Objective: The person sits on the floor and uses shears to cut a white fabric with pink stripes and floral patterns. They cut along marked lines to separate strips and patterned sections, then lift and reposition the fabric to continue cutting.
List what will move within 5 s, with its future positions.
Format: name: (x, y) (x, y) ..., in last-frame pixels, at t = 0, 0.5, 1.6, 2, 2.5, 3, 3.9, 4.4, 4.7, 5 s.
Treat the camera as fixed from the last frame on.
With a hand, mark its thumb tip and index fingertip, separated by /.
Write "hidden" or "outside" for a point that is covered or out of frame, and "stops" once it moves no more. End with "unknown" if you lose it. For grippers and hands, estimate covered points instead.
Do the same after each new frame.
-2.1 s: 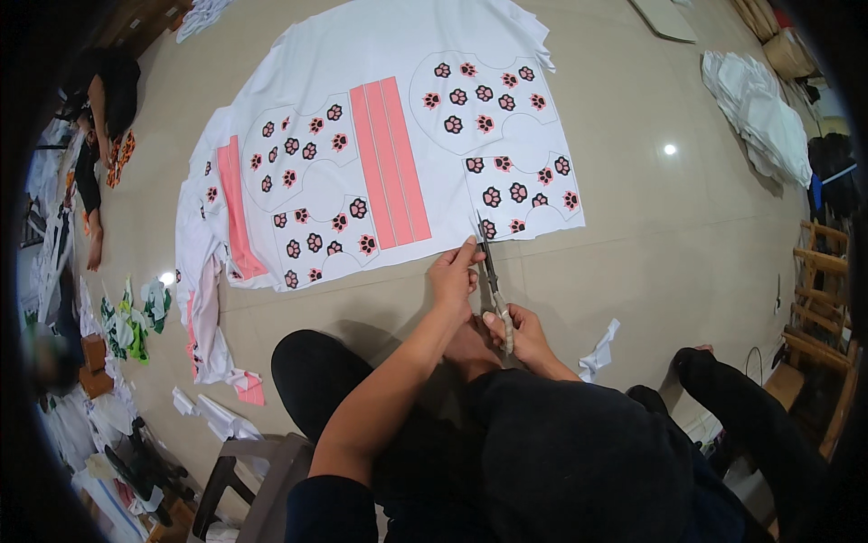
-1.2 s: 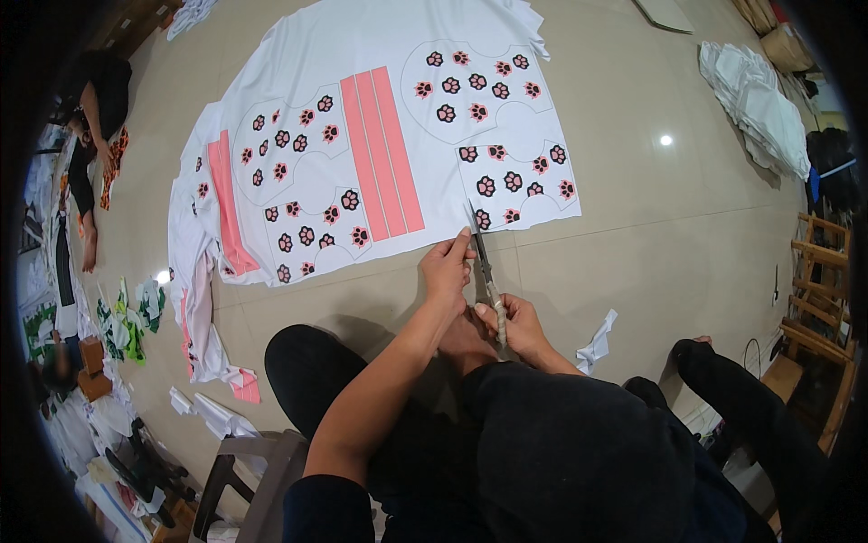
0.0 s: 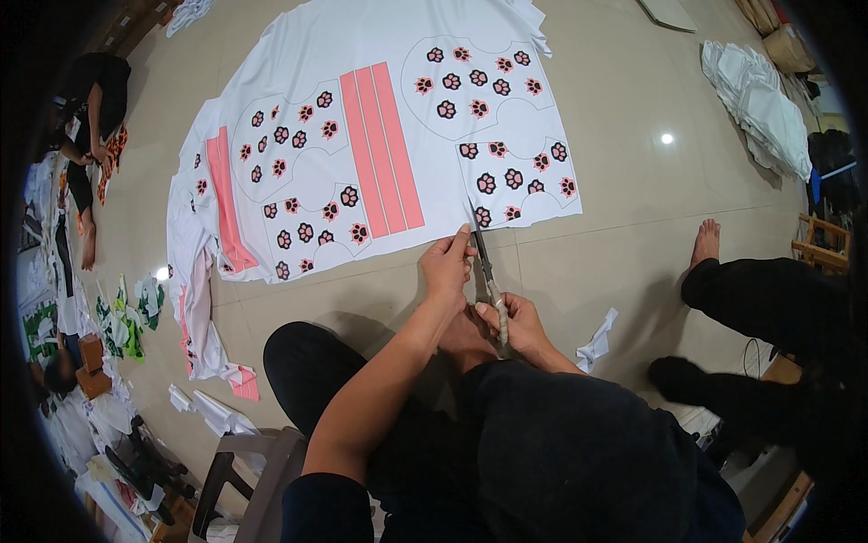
large metal shears: (487, 267) (485, 267) (488, 270) (488, 267) (486, 262) (487, 265) (484, 252) stops
right hand: (479, 304)/(488, 313) (478, 304)/(486, 312) (481, 310)/(487, 315) (481, 305)/(491, 313) (477, 300)/(486, 305) (477, 303)/(487, 312) (476, 289)/(486, 296) stops

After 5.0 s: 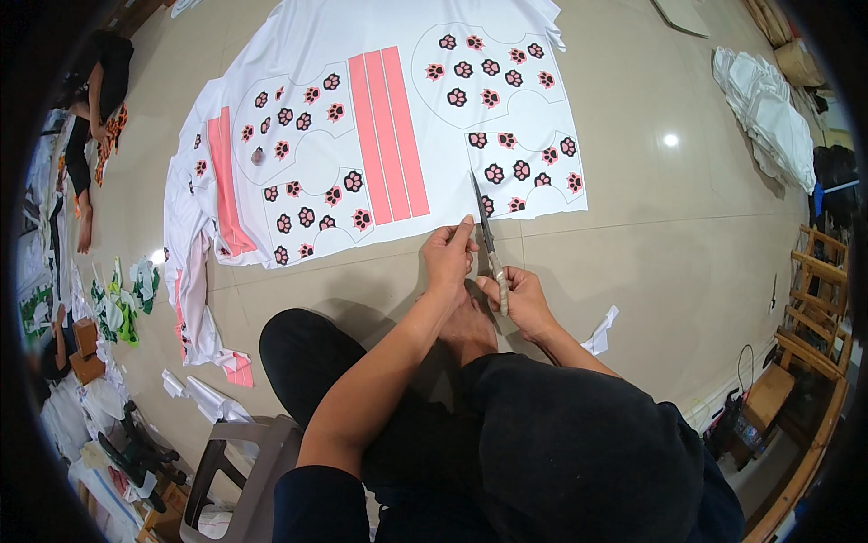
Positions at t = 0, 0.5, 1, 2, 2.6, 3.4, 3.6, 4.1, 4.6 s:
large metal shears: (488, 242) (487, 229) (486, 226) (485, 216) (484, 213) (483, 202) (483, 201) stops
right hand: (480, 277)/(488, 285) (478, 266)/(486, 274) (478, 264)/(488, 274) (476, 250)/(488, 261) (475, 245)/(488, 258) (473, 233)/(488, 248) (472, 232)/(486, 246) (472, 231)/(486, 246) (469, 224)/(484, 238)

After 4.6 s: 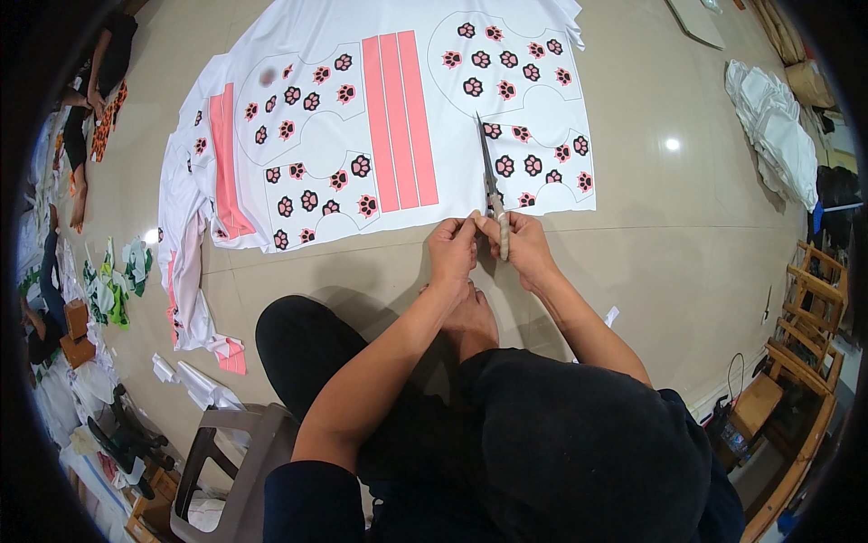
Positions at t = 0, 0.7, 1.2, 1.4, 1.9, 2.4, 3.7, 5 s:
large metal shears: (492, 187) (490, 177) (490, 170) (489, 171) (497, 190) (557, 263) (534, 273) (549, 220)
large white fabric with pink stripes and paw prints: (399, 110) (397, 110) (397, 109) (397, 110) (395, 109) (397, 96) (338, 65) hidden
left hand: (473, 214)/(474, 227) (475, 213)/(473, 230) (475, 214)/(475, 228) (475, 214)/(476, 228) (433, 178)/(436, 191) (499, 202)/(491, 162) (473, 192)/(416, 148) unknown
right hand: (478, 216)/(491, 231) (477, 208)/(490, 222) (478, 200)/(487, 216) (478, 201)/(487, 216) (491, 224)/(501, 241) (539, 298)/(544, 304) (528, 318)/(537, 318) (558, 252)/(570, 254)

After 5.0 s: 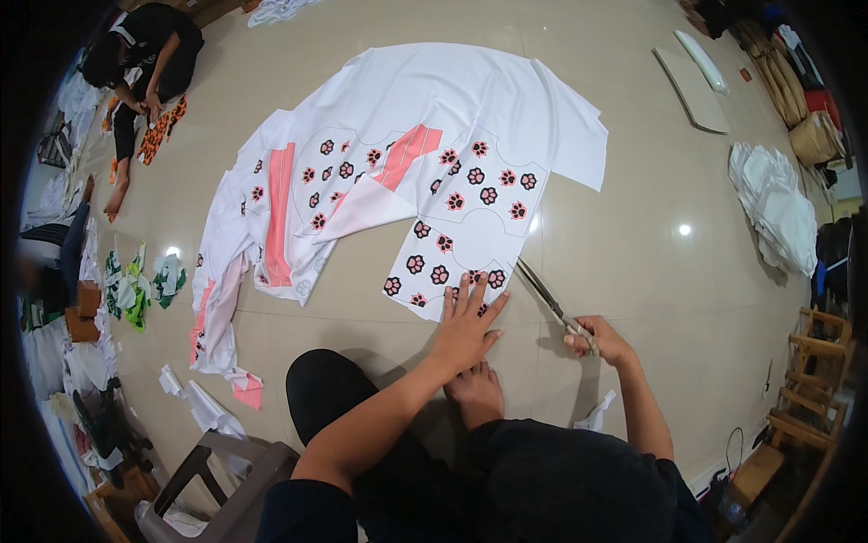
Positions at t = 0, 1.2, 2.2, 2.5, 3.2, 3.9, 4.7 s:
large metal shears: (557, 311) (535, 272) (511, 264) (495, 254) (480, 243) (471, 236) (470, 233)
right hand: (563, 340)/(574, 342) (556, 304)/(573, 297) (529, 297)/(549, 288) (517, 289)/(539, 279) (500, 276)/(523, 266) (491, 267)/(513, 258) (494, 262)/(511, 251)

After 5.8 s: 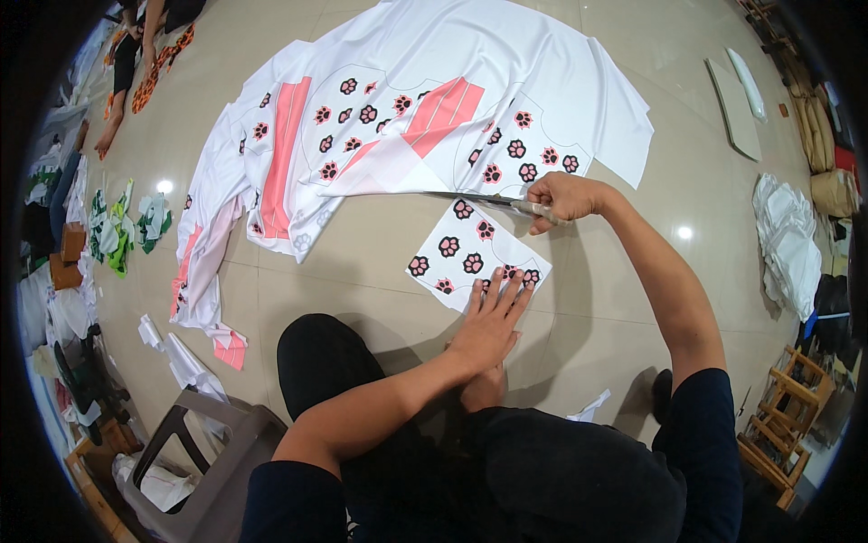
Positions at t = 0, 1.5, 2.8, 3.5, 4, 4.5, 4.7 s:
large metal shears: (502, 201) (544, 333) (531, 346) (524, 355) (520, 345) (524, 349) (526, 350)
small paw-print fabric piece: (477, 255) (501, 269) (464, 260) (468, 265) (463, 262) (467, 269) (469, 271)
left hand: (518, 336)/(528, 285) (498, 318)/(496, 252) (498, 304)/(500, 283) (507, 303)/(506, 294) (510, 302)/(512, 294) (507, 309)/(512, 303) (510, 311)/(513, 305)
right hand: (534, 235)/(548, 218) (519, 365)/(525, 371) (513, 379)/(522, 387) (514, 388)/(511, 391) (507, 383)/(507, 387) (510, 387)/(512, 389) (511, 384)/(516, 392)

